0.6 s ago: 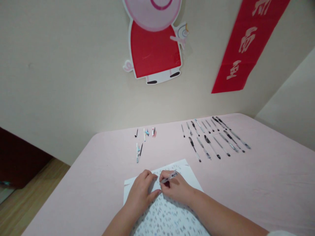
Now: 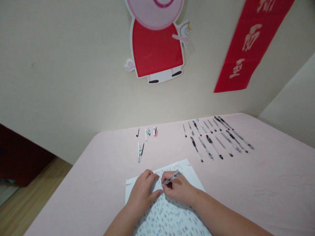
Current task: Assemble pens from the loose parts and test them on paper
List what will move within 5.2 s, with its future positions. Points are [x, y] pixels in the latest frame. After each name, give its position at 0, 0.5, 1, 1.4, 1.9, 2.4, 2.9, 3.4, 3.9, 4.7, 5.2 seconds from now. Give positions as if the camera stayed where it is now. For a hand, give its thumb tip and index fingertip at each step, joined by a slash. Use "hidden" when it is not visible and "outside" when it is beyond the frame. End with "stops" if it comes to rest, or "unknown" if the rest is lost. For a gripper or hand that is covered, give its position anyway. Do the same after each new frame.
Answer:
clear gray gel pen: [172, 178] [173, 173] [178, 170] [175, 168] [179, 160] [171, 155] [171, 158] [169, 158] [174, 151] [179, 126] [178, 127]
left hand: [159, 192]/[160, 180] [160, 191]/[160, 179] [160, 189]/[160, 179] [158, 183]/[159, 179] [156, 182]/[158, 178] [157, 181]/[158, 180] [157, 180]/[158, 181] [157, 180]/[158, 181] stops
right hand: [166, 186]/[163, 186] [167, 182]/[165, 183] [167, 173]/[165, 172] [171, 163]/[163, 163] [173, 158]/[173, 163] [166, 168]/[168, 152] [170, 161]/[166, 154] [167, 166]/[165, 154] [175, 154]/[174, 149] [181, 133]/[178, 132] [181, 133]/[179, 131]

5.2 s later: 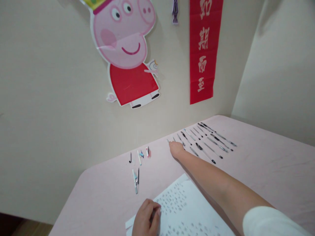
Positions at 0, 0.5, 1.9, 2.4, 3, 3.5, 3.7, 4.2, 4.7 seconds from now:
white pen barrel with pink print: [147, 152] [147, 152] [155, 167] [155, 169] [155, 171] [152, 180] [152, 180] [150, 182] [151, 190]
black ink refill: [149, 150] [149, 150] [156, 165] stops
left hand: [160, 208]/[162, 211] [160, 208]/[162, 211] [159, 209]/[161, 212] [158, 209]/[161, 212] [155, 200]/[156, 202] [154, 183]/[153, 177] [155, 180]/[153, 176] [150, 187]/[151, 183] [154, 193]/[154, 192]
right hand: [173, 147]/[171, 146] [158, 154]/[155, 153] [156, 187]/[153, 181] unknown

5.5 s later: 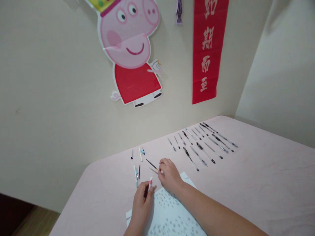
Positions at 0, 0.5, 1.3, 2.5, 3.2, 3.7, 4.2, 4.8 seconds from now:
black ink refill: [152, 165] [158, 161] [157, 167] [154, 172] [154, 172] [157, 172] stops
translucent pink pen grip section: [162, 172] [162, 170] [162, 167] [163, 166] [163, 162] [164, 160] [163, 161] [162, 161]
right hand: [161, 171]/[158, 171] [155, 173]/[156, 173] [151, 177]/[151, 180] [163, 170]/[161, 166] [161, 162]/[160, 160] [164, 158]/[166, 158] [163, 160]/[164, 159] [161, 162]/[162, 161]

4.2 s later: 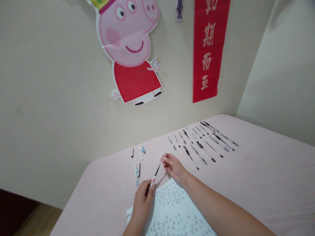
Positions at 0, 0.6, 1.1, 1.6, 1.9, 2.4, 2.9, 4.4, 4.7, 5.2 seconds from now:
translucent pink pen grip section: [163, 159] [162, 160] [161, 162] [158, 170] [159, 168] [160, 170] [162, 175] stops
right hand: [163, 158]/[164, 158] [161, 161]/[162, 160] [159, 163]/[161, 162] [155, 169]/[157, 169] [156, 169]/[157, 167] [158, 170]/[161, 172] [163, 171]/[161, 171] [164, 171]/[162, 173] [164, 170]/[161, 170] [164, 171]/[161, 169]

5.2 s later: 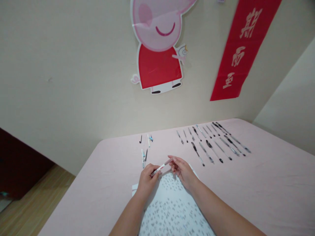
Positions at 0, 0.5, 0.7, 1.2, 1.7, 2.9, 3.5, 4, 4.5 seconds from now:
white pen barrel with pink print: [158, 169] [159, 169] [159, 169] [157, 168] [154, 165] stops
left hand: [159, 171]/[162, 169] [159, 171]/[162, 169] [159, 171]/[162, 169] [159, 170]/[158, 164] [153, 165]/[153, 164] [149, 162]/[149, 164] [149, 162]/[149, 166] [149, 162]/[149, 165] [149, 163]/[150, 162]
right hand: [173, 158]/[169, 157] [173, 158]/[169, 157] [173, 158]/[169, 160] [172, 158]/[170, 160] [171, 160]/[172, 165] [169, 161]/[169, 169] stops

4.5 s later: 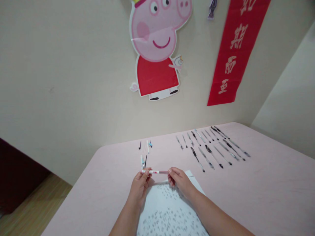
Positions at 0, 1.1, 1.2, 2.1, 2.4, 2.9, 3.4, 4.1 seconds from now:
white pen barrel with pink print: [151, 172] [151, 172] [151, 172] [151, 175] [151, 176] [152, 177] [152, 178] [179, 167]
translucent pink pen grip section: [164, 172] [164, 173] [164, 173] [162, 183] [162, 184] [163, 184] [162, 185] [172, 178]
left hand: [149, 171]/[150, 169] [149, 171]/[150, 168] [148, 171]/[150, 168] [150, 171]/[152, 170] [146, 168]/[153, 170] [148, 172]/[151, 176] [148, 172]/[151, 175] [153, 172]/[158, 170]
right hand: [167, 169]/[169, 178] [168, 168]/[169, 178] [168, 168]/[168, 179] [161, 187]/[162, 187] [162, 187]/[163, 189] [164, 188]/[164, 189] [163, 188]/[164, 189] [165, 184]/[169, 182]

